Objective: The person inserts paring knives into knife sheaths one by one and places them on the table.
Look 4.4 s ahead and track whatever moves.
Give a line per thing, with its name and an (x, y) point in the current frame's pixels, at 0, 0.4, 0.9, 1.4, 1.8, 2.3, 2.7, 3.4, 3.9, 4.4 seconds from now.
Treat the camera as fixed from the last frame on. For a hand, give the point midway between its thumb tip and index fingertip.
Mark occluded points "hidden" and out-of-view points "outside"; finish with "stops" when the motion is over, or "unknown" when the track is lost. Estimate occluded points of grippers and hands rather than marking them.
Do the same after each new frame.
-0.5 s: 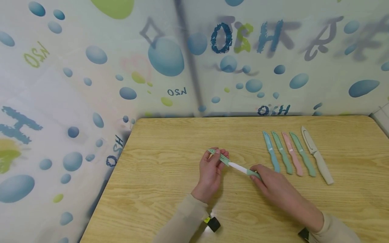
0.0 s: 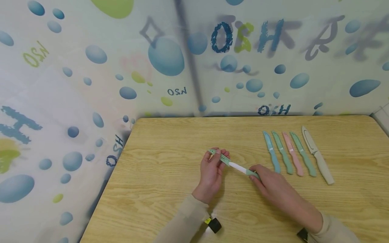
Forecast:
green knife sheath: (220, 157) (222, 157) (223, 157) (224, 157) (224, 157) (227, 157) (228, 157) (230, 158) (230, 158) (233, 156)
left hand: (216, 150) (218, 150) (219, 149) (219, 149) (220, 149) (223, 150) (224, 150) (226, 150) (226, 150) (229, 148)
right hand: (246, 174) (245, 174) (244, 173) (244, 172) (243, 171) (241, 170) (241, 169) (240, 169) (241, 169) (244, 168)

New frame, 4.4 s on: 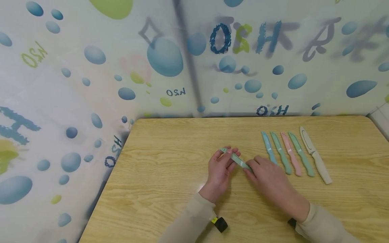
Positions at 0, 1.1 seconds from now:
green-handled paring knife: (243, 165) (257, 152)
green knife sheath: (232, 156) (253, 141)
left hand: (228, 148) (214, 151)
right hand: (243, 168) (256, 156)

